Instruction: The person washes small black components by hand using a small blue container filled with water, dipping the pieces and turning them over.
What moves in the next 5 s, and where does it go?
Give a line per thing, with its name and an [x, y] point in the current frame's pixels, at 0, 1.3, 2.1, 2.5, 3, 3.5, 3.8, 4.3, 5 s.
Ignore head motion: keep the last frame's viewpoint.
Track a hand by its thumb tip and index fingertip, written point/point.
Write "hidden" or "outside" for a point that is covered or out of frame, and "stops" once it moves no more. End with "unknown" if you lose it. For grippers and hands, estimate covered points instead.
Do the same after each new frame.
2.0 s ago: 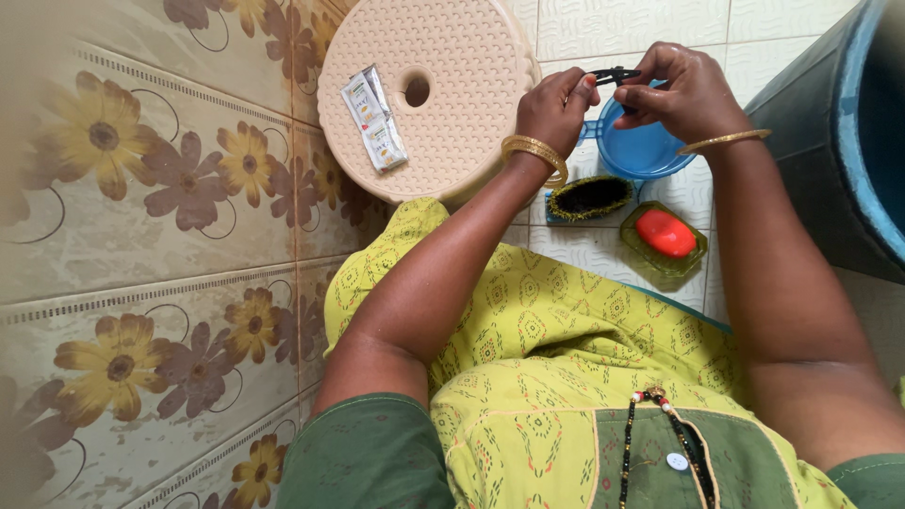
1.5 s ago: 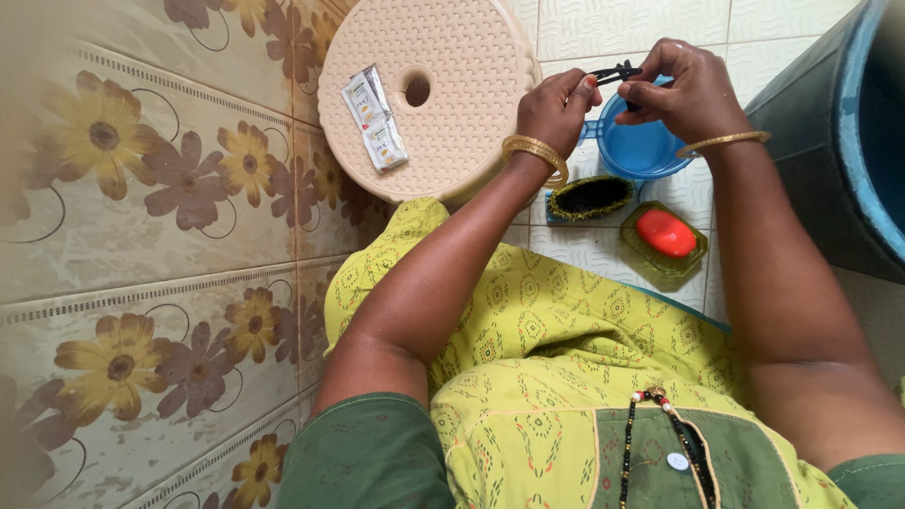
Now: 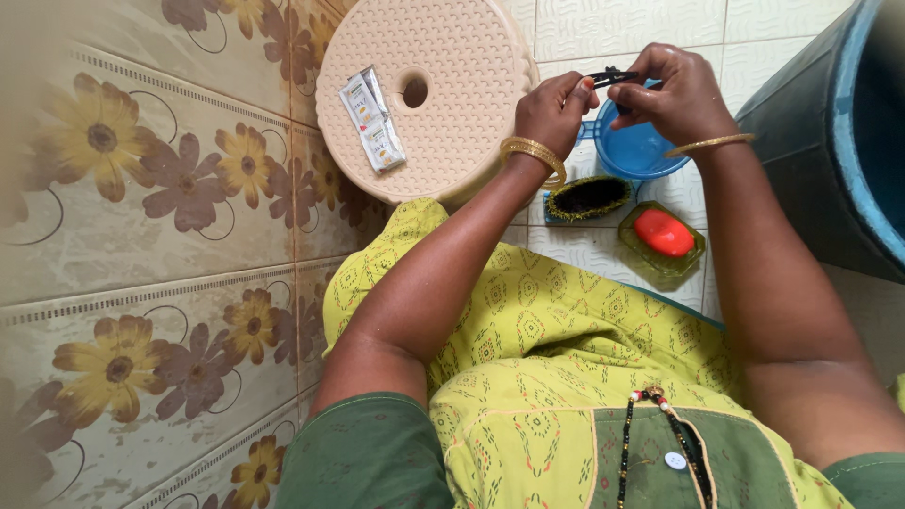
bunch of black hair clips: [611, 78] [610, 79] [610, 78] [612, 78] [613, 102] [652, 109] [655, 106] [662, 101] [542, 112]
left hand: [588, 80]/[589, 100] [585, 83]/[585, 102] [586, 82]/[587, 100] [586, 84]/[587, 103] [595, 99]/[593, 117] [596, 110]/[592, 122] [601, 121]/[591, 127] [592, 117]/[586, 121] [519, 35]/[513, 22]
right hand: [615, 89]/[629, 90] [615, 89]/[631, 91] [619, 92]/[636, 92] [624, 88]/[638, 88] [629, 79]/[611, 74] [655, 113]/[662, 114] [639, 146]/[641, 143] [655, 96]/[646, 100] [490, 133]/[502, 114]

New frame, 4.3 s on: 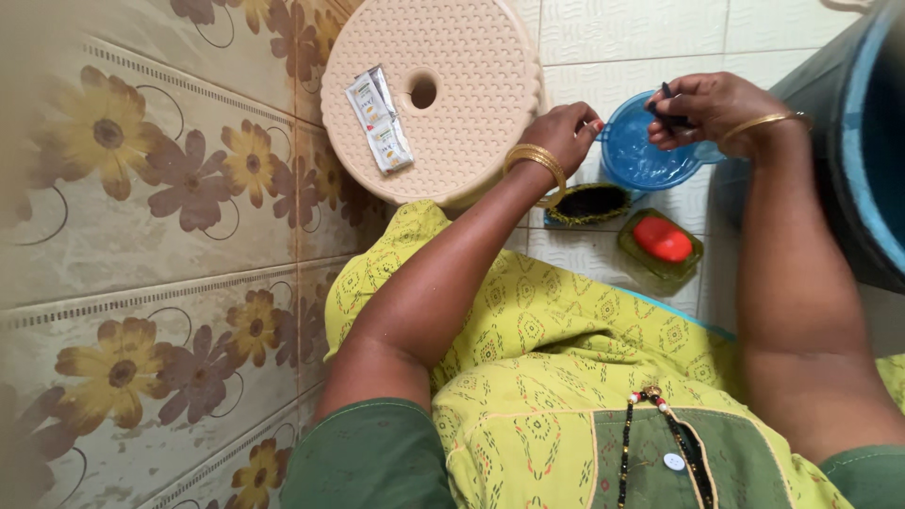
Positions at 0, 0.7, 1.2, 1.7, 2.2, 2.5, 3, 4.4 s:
bunch of black hair clips: [670, 107] [547, 122] [466, 131] stops
left hand: [601, 122]/[594, 126] [531, 40]/[524, 26] [569, 71]/[568, 53] [627, 139]/[654, 77] [629, 144]/[652, 92] [625, 148]/[640, 112] [615, 151]/[630, 117] [645, 98]/[644, 90]
right hand: [664, 102]/[654, 106] [498, 136]/[510, 117] [574, 90]/[574, 83] [662, 204]/[656, 194] [657, 201]/[648, 190] [671, 197]/[666, 193] [680, 195]/[683, 190] [653, 152]/[655, 152]

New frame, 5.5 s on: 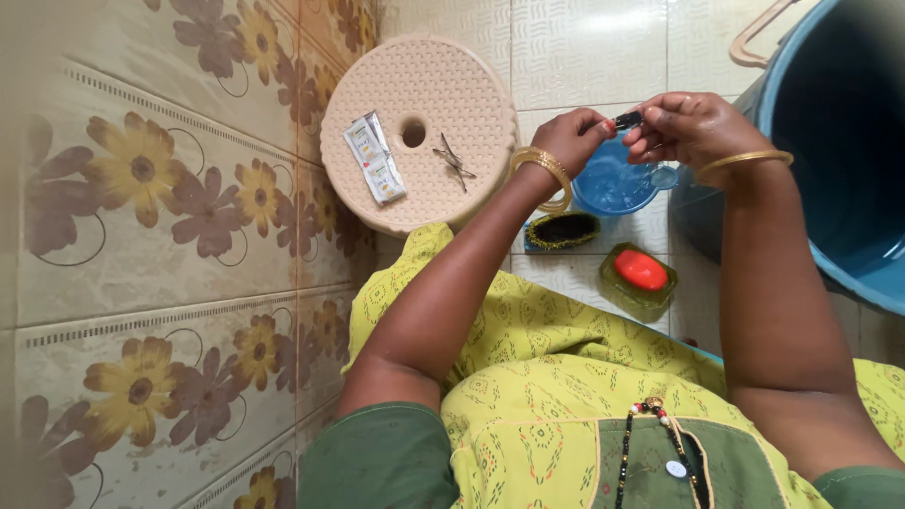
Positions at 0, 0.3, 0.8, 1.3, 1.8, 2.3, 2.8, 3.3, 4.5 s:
black snap hair clips: [626, 122] [628, 120] [624, 113] [631, 114] [623, 106] [616, 104] [620, 105] [629, 110] [639, 115]
left hand: [609, 127]/[607, 132] [616, 123]/[616, 130] [611, 116]/[609, 133] [616, 116]/[612, 129] [607, 112]/[608, 120] [606, 108]/[608, 121] [612, 110]/[611, 129] [620, 125]/[608, 118] [598, 129]/[600, 109]
right hand: [652, 108]/[638, 117] [643, 109]/[637, 118] [621, 117]/[620, 119] [640, 90]/[633, 114] [619, 113]/[627, 117] [626, 98]/[621, 109] [635, 93]/[630, 107] [641, 89]/[638, 97] [636, 124]/[616, 107]

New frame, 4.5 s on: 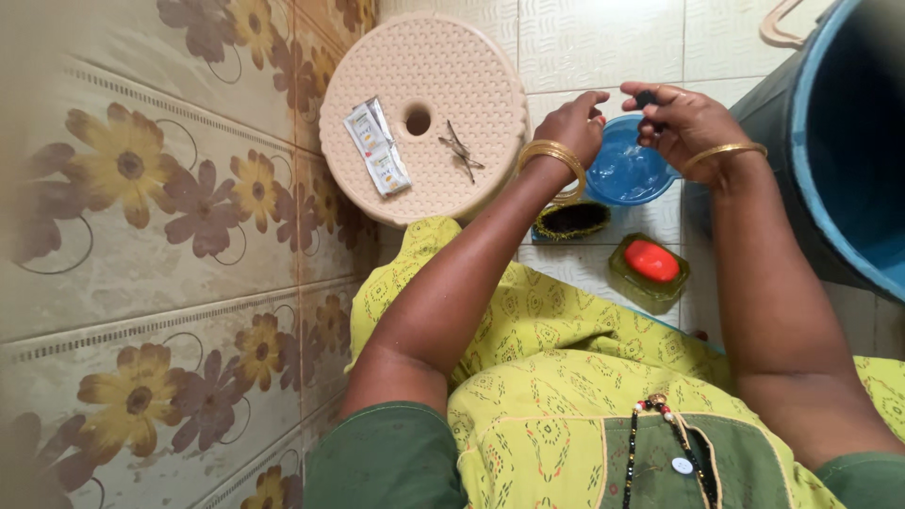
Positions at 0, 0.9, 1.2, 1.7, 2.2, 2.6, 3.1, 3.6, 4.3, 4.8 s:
black snap hair clips: [646, 103] [641, 118] [641, 120] [641, 122] [641, 125] [635, 136] [618, 125] [615, 128] hidden hidden
left hand: [603, 118]/[606, 97] [626, 125]/[616, 126] [609, 120]/[610, 115] [603, 129]/[606, 125] [607, 122]/[607, 113] [620, 123]/[604, 130] [608, 111]/[593, 119] [609, 115]/[601, 123] stops
right hand: [643, 113]/[622, 95] [641, 84]/[637, 113] [645, 114]/[625, 135] [622, 182]/[620, 174] [676, 65]/[618, 110] [663, 76]/[611, 101] [637, 119]/[629, 122] [620, 116]/[627, 128] [617, 119]/[616, 134] [616, 120]/[618, 135]

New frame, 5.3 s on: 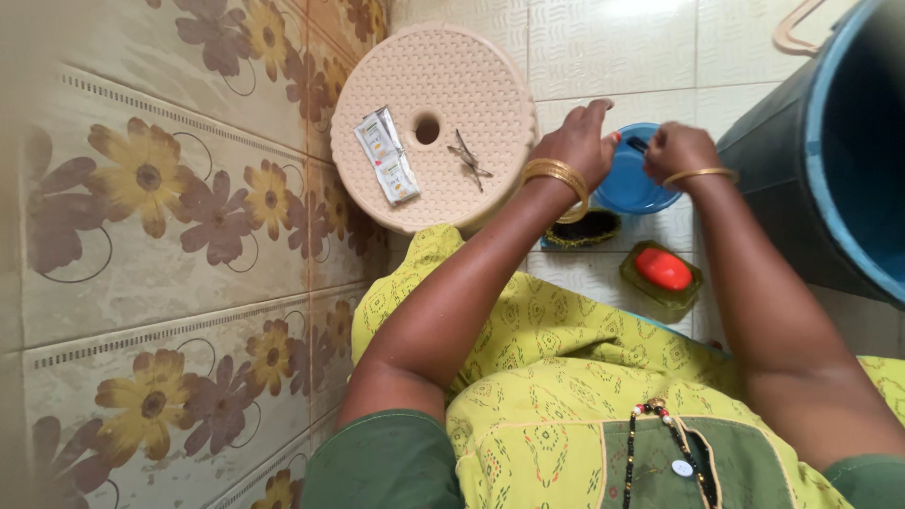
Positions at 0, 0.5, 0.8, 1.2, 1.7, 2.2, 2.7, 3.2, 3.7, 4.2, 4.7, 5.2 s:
black snap hair clips: [638, 146] [638, 129] [638, 117] [631, 119] [633, 123] [630, 118] [634, 121] [639, 123] [637, 123] [635, 123] [630, 122] [637, 132]
left hand: [613, 134]/[603, 104] [602, 131]/[586, 89] [610, 124]/[598, 108] [620, 107]/[606, 109] [621, 108]/[612, 121] stops
right hand: [648, 144]/[655, 153] [634, 173]/[636, 172] [647, 102]/[634, 115] [648, 117]/[620, 114] [644, 130]/[625, 121] [630, 128]/[623, 127] [630, 131]/[618, 132] [666, 126]/[640, 116] [651, 129]/[638, 120] [643, 128]/[636, 122] [633, 132]/[631, 126] [646, 130]/[635, 125]

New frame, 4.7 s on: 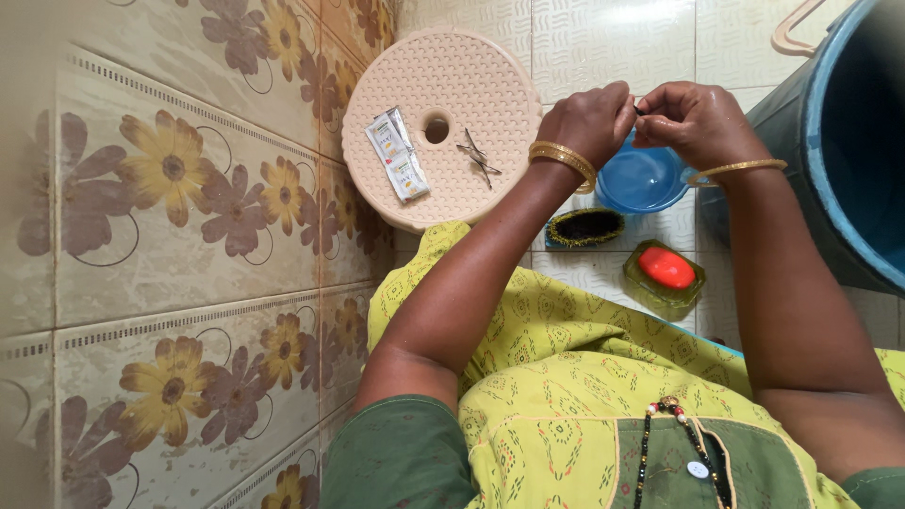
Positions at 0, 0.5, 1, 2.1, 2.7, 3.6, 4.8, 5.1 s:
black snap hair clips: [638, 113] [644, 123] [645, 131] [643, 134] [637, 128] [625, 123] [655, 114] hidden
left hand: [631, 100]/[618, 106] [633, 101]/[619, 109] [633, 102]/[620, 107] [633, 105]/[617, 112] [627, 98]/[613, 106] [613, 98]/[602, 110] [630, 127]/[623, 113] [616, 140]/[616, 106]
right hand: [640, 123]/[638, 118] [653, 122]/[642, 117] [642, 113]/[638, 125] [647, 121]/[641, 133] [641, 111]/[634, 116] [648, 138]/[642, 149] [669, 107]/[677, 107] [637, 167]/[641, 157]

